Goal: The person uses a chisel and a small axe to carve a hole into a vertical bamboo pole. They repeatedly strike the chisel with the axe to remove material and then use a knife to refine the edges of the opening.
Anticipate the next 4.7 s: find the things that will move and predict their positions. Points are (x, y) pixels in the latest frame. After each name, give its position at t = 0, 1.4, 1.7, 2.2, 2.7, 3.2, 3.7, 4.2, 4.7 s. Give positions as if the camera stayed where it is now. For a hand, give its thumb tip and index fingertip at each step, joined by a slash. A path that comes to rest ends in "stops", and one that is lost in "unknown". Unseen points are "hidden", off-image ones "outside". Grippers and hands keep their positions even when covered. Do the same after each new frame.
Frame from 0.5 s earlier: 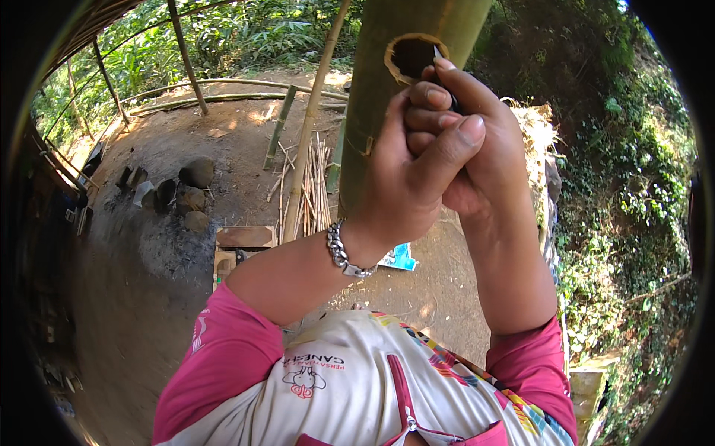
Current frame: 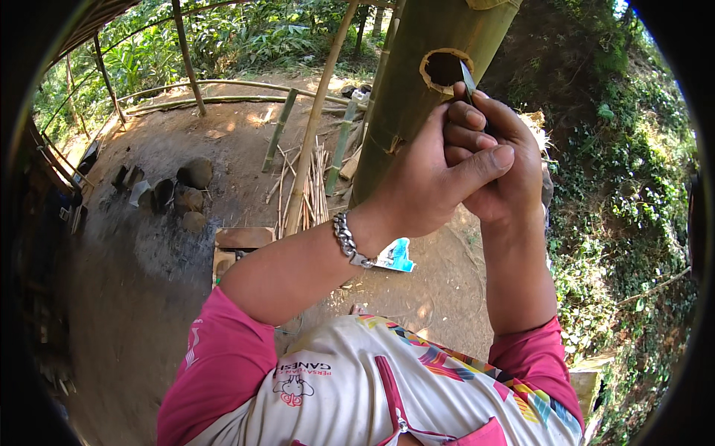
small knife with black handle: (470, 91) (443, 72) (448, 104) (387, 263) (304, 317) (284, 326) (271, 287) (263, 290) (263, 290)
long tan bamboo pole: (312, 123) (312, 123) (312, 123) (312, 123) (312, 123) (312, 123) (312, 123) (270, 180) (275, 161)
left hand: (502, 158)/(477, 114) (430, 147)/(376, 75) (428, 152)/(378, 79) (371, 244)/(356, 218) (291, 315)/(295, 317) (262, 357)/(274, 354) (281, 388)/(265, 380) (250, 385)/(243, 375) (252, 380)/(241, 368)
right hand: (483, 94)/(453, 85) (417, 76)/(418, 93) (433, 120)/(438, 128) (382, 278)/(387, 258) (320, 327)/(306, 312) (299, 332)/(297, 322) (273, 299)/(281, 296) (289, 225)/(310, 218) (302, 211)/(320, 207)

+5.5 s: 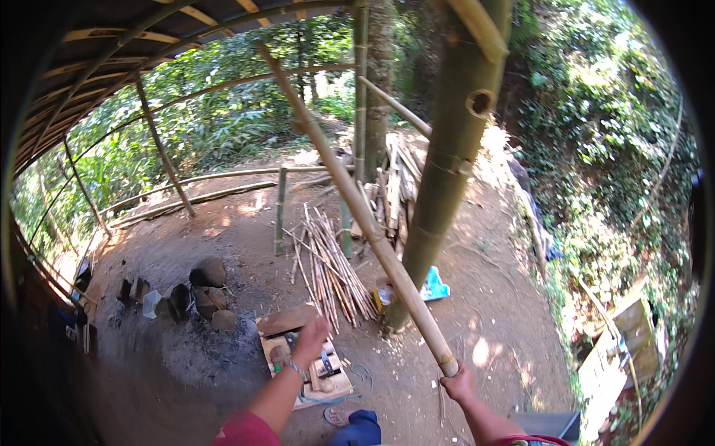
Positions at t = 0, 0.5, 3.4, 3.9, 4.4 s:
left hand: (328, 328)/(326, 325) (432, 373)/(459, 359) unknown

